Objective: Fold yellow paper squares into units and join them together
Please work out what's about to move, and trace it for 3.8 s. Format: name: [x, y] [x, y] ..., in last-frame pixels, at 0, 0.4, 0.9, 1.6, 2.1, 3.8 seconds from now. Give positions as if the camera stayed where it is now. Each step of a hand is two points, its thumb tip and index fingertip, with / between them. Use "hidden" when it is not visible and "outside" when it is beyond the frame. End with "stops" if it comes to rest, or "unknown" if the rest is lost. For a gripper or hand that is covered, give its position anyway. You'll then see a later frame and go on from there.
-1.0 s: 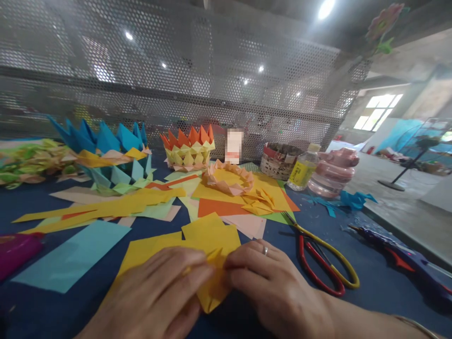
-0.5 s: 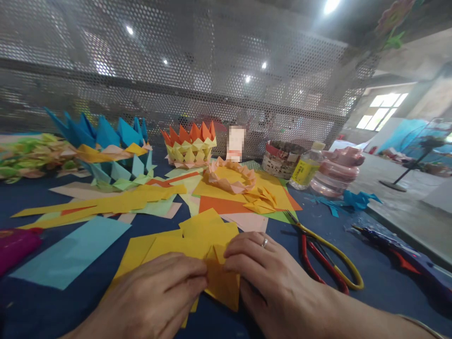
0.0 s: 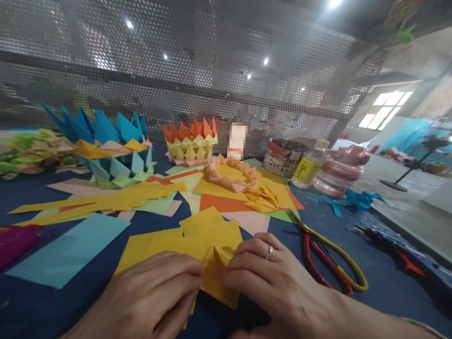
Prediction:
left hand: [192, 284]/[206, 285] [185, 289]/[204, 300] [187, 288]/[204, 303] [188, 289]/[201, 310] [186, 289]/[213, 293] [194, 309]/[198, 309]
right hand: [223, 331]/[229, 299] [228, 296]/[229, 305] [228, 290]/[234, 315] [226, 282]/[233, 299] [228, 277]/[234, 288] [232, 247]/[227, 247]

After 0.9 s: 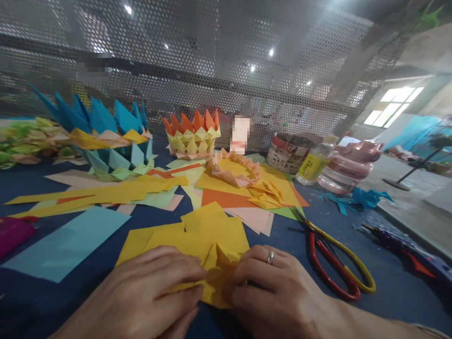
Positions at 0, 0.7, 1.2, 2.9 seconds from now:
partly folded yellow paper unit: [218, 277] [214, 273] [216, 270] [221, 267]
left hand: [190, 286]/[207, 303] [191, 287]/[204, 309] [188, 288]/[216, 293] [197, 308]/[201, 308]
right hand: [232, 289]/[237, 314] [230, 280]/[237, 297] [231, 274]/[237, 287] [235, 244]/[230, 244]

